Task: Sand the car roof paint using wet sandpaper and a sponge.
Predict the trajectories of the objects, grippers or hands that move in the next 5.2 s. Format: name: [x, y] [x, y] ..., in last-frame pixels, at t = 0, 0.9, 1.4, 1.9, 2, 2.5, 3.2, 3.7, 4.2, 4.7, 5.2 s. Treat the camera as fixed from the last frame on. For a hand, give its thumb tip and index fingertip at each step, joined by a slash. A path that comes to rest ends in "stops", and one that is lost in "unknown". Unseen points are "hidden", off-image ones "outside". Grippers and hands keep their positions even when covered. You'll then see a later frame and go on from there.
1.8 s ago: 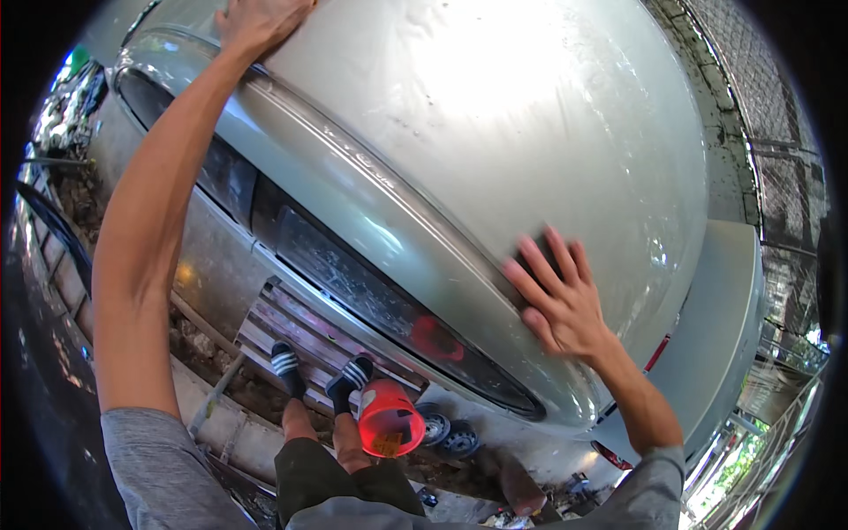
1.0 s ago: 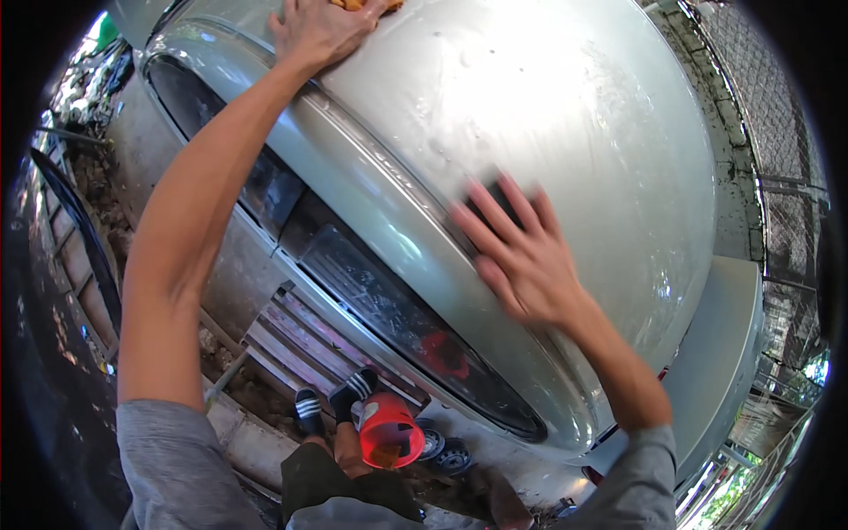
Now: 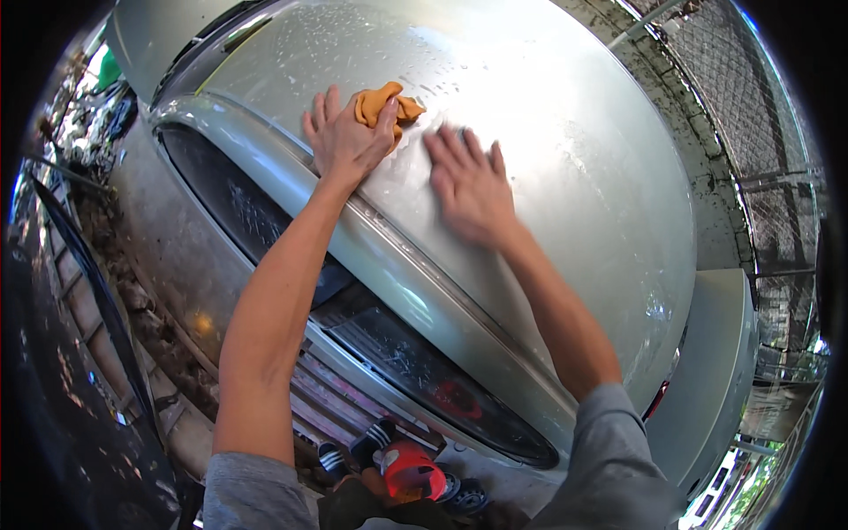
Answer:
orange sponge cloth: [384, 106] [378, 111] [380, 101] [382, 105] [374, 103] [384, 100] [563, 245] [408, 133] [426, 138] [430, 141] [435, 145]
black sandpaper piece: [452, 143] [513, 290] [494, 270] [425, 202] [447, 239] [510, 204] [577, 260] [596, 319] [526, 323] [515, 301] [504, 295]
left hand: [394, 106]/[364, 95] [385, 107]/[351, 87] [399, 104]/[356, 79] [399, 111]/[356, 84] [390, 111]/[347, 84] [407, 117]/[363, 79] [549, 257]/[568, 238] [429, 165]/[380, 107] [444, 168]/[408, 123] [454, 177]/[405, 126] [455, 181]/[407, 138]
right hand: [435, 176]/[432, 136] [491, 299]/[494, 256] [483, 317]/[464, 277] [418, 253]/[398, 212] [441, 290]/[422, 247] [495, 241]/[490, 198] [538, 280]/[561, 249] [578, 338]/[587, 308] [520, 366]/[504, 335] [507, 348]/[494, 313] [498, 331]/[481, 297]

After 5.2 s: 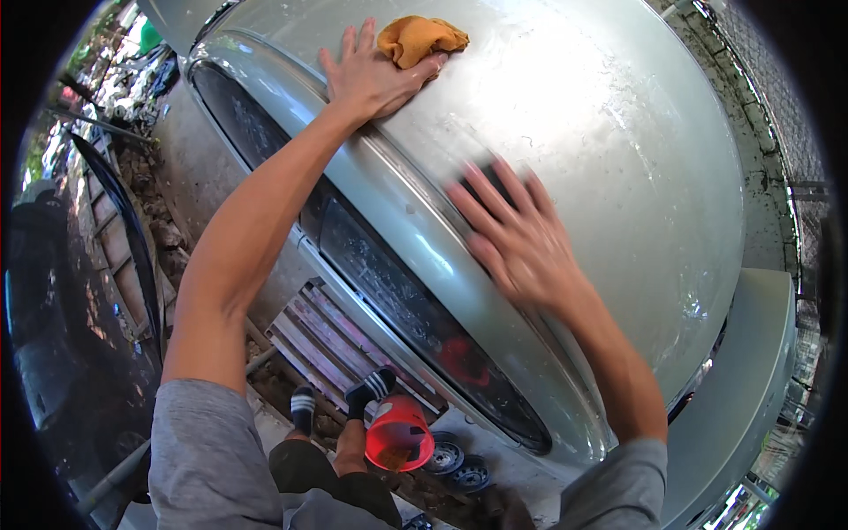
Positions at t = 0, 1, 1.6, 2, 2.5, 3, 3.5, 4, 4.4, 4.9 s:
orange sponge cloth: [420, 38] [393, 35] [391, 41] [383, 46] [388, 49] [419, 60] [469, 59] [468, 7] outside outside
black sandpaper piece: [488, 189] [563, 224] [628, 202] [658, 192] [547, 170] [590, 81] [560, 70] [419, 63] [462, 43] [537, 14]
left hand: [440, 69]/[395, 37] [401, 55]/[367, 8] [394, 61]/[369, 16] [388, 68]/[364, 18] [393, 71]/[365, 17] [425, 83]/[392, 26] [463, 69]/[477, 43] [462, 16]/[463, 2] outside [440, 2]/outside
right hand: [478, 237]/[459, 189] [538, 241]/[551, 193] unknown

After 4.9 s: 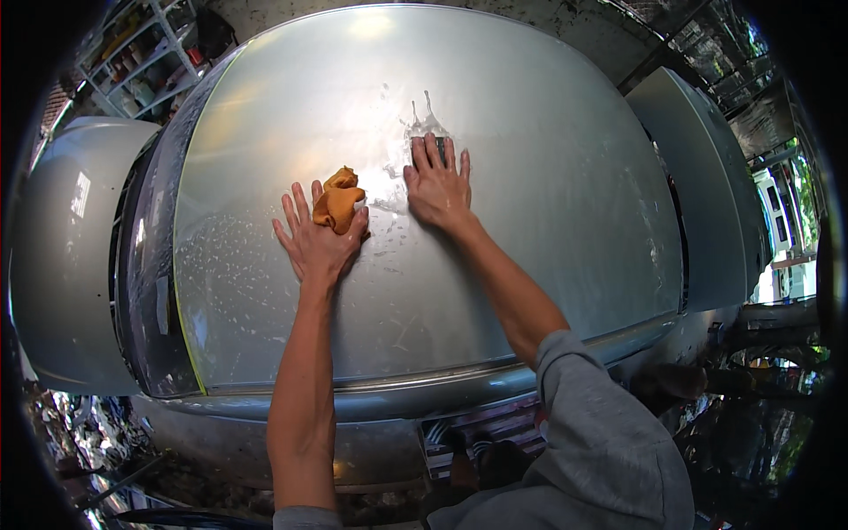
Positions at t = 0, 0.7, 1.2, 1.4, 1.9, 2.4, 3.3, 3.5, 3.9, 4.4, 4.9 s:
orange sponge cloth: [338, 200] [315, 206] [299, 209] [304, 209] [285, 210] [301, 203] [315, 201] [330, 199] [335, 198] [323, 202] [310, 206]
black sandpaper piece: [429, 152] [470, 164] [457, 173] [575, 173] [517, 154] [629, 188] [519, 211] [519, 162] [554, 167] [420, 254] [472, 166]
right hand: [407, 178]/[416, 146] [444, 169]/[469, 148] [453, 169]/[482, 154] [530, 155]/[556, 151] [493, 155]/[514, 142] [612, 178]/[624, 178] [495, 231]/[506, 200] [503, 178]/[509, 149] [529, 186]/[538, 160] [407, 266]/[410, 224] [449, 175]/[468, 150]

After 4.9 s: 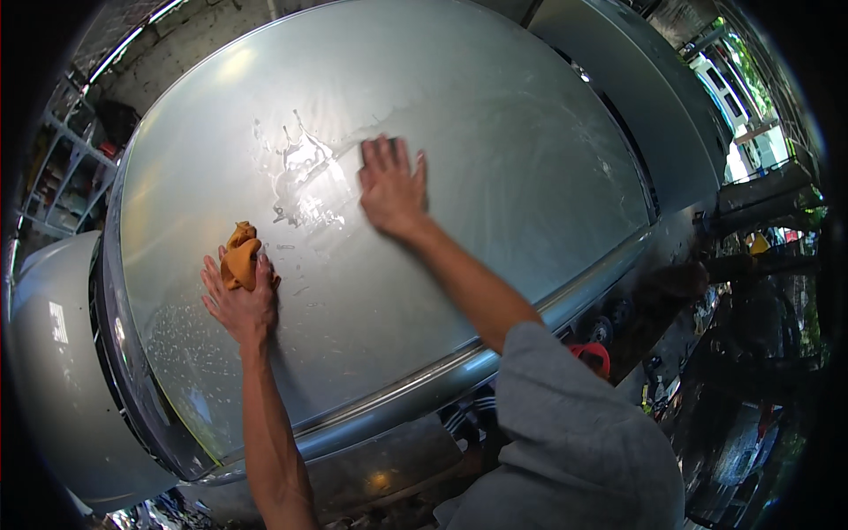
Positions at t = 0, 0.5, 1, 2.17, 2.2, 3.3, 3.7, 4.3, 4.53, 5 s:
orange sponge cloth: [240, 256] [233, 252] [218, 264] [229, 260] [231, 257] [241, 254] [238, 249] [220, 254] [236, 244] [435, 211]
black sandpaper piece: [380, 155] [468, 130] [498, 111] [465, 178] [456, 215] [364, 307] [385, 271] [423, 207] [524, 172] [432, 255]
left hand: [262, 260]/[218, 247] [253, 259]/[207, 250] [237, 267]/[198, 259] [250, 263]/[208, 252] [249, 263]/[208, 252] [265, 257]/[218, 246] [255, 255]/[209, 249] [237, 258]/[193, 253] [248, 248]/[205, 235] [435, 215]/[428, 212]
right hand: [359, 174]/[372, 140] [436, 131]/[463, 114] [474, 112]/[494, 99] [453, 206]/[452, 171] [444, 244]/[440, 208] [361, 317]/[346, 278] [379, 299]/[369, 257] [392, 229]/[411, 192] [459, 198]/[476, 169] [398, 291]/[413, 249]

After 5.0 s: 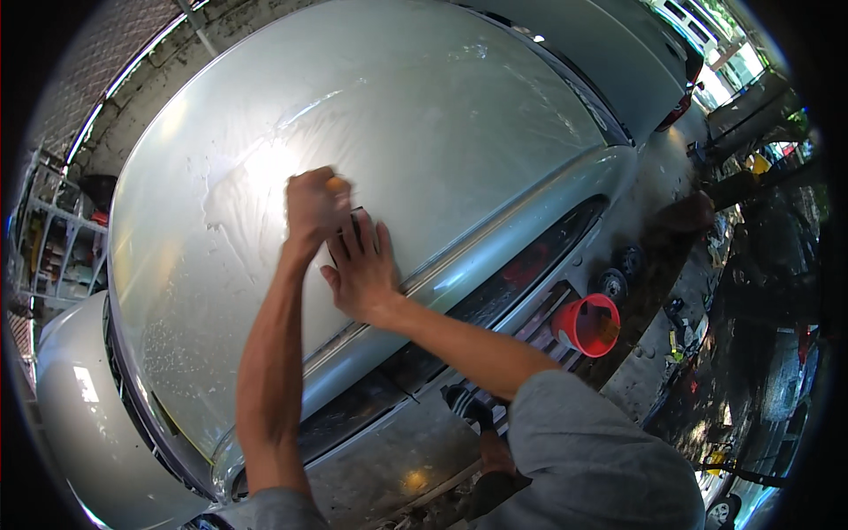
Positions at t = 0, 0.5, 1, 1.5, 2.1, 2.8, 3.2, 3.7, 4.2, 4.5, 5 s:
orange sponge cloth: [335, 185] [193, 276] [187, 285] [189, 293] [190, 288] [201, 270] [208, 260] [204, 267] [201, 274] [199, 278] [189, 293]
black sandpaper piece: [351, 229] [507, 142] [401, 192] [417, 76] [457, 67] [354, 100] [267, 167] [302, 253] [374, 95] [387, 85] [400, 90]
left hand: [336, 189]/[330, 189] [211, 272]/[190, 254] [204, 284]/[177, 270] [199, 295]/[177, 282] [199, 291]/[177, 279] [219, 270]/[190, 257] [230, 256]/[193, 248] unknown
right hand: [327, 271]/[331, 228] [432, 175]/[456, 145] [423, 165]/[439, 133] [376, 102]/[388, 77] [414, 76]/[434, 62] [335, 118]/[344, 91] [258, 193]/[255, 161] [301, 275]/[284, 240] [335, 121]/[343, 96] [366, 97]/[379, 78] [388, 89]/[409, 71]

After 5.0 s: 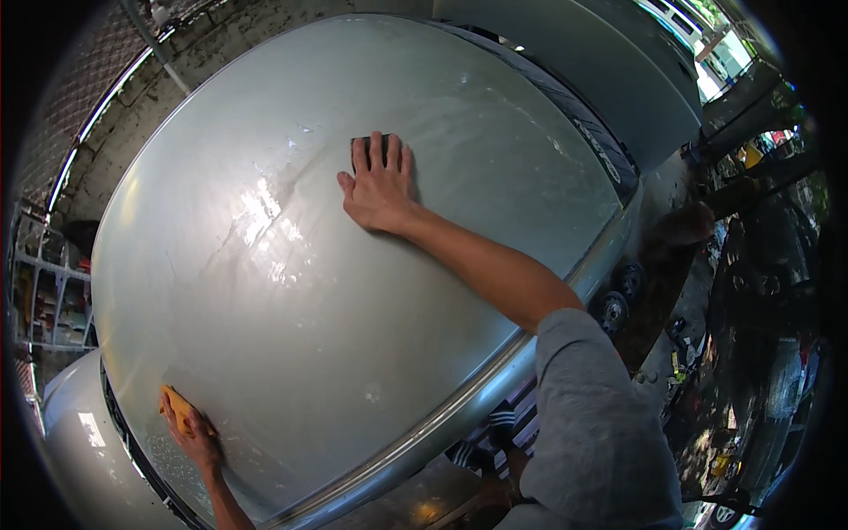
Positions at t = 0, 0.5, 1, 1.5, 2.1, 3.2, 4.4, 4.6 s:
orange sponge cloth: [178, 407] [176, 408] [178, 400] [183, 400] [187, 389] [225, 469] [228, 449] [229, 448]
black sandpaper piece: [372, 152] [478, 136] [524, 190] [297, 375] [270, 372] [347, 433] [219, 299] [336, 383]
left hand: [190, 411]/[164, 395] [186, 408]/[165, 391] [187, 400]/[163, 384] [194, 395]/[163, 382] [203, 382]/[174, 384] [227, 455]/[212, 472] [233, 436]/[215, 464] unknown
right hand: [357, 153]/[381, 123] [419, 178]/[436, 144] [496, 198]/[522, 175] [293, 329]/[287, 283] [293, 399]/[259, 374] [393, 433]/[356, 446] [247, 332]/[219, 310] [360, 398]/[320, 381]

